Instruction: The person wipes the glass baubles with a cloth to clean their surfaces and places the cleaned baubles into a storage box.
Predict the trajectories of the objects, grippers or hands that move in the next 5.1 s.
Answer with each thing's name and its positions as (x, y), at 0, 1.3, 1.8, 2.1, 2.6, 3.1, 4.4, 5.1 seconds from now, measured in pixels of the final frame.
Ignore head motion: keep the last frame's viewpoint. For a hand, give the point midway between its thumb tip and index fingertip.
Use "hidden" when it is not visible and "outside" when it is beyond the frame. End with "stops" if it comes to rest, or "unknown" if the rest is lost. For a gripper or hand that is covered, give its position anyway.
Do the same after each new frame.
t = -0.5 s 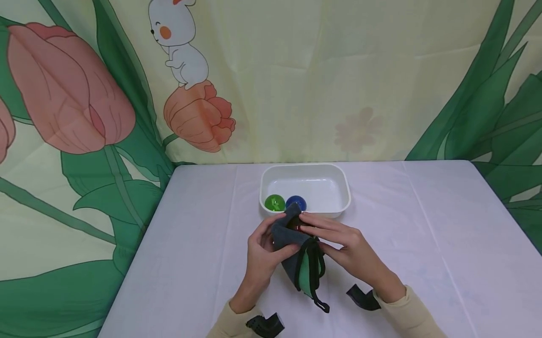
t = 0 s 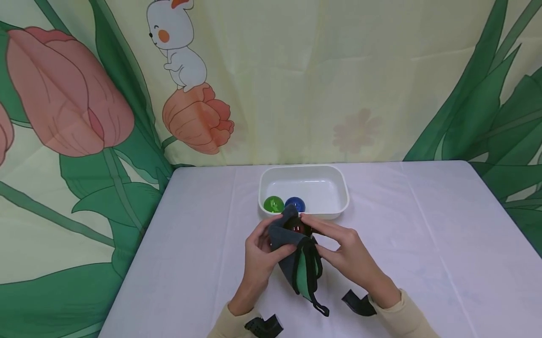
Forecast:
right hand: (310, 234) (312, 238) (308, 240) (311, 238) (307, 242) (311, 237) (316, 240) (312, 247)

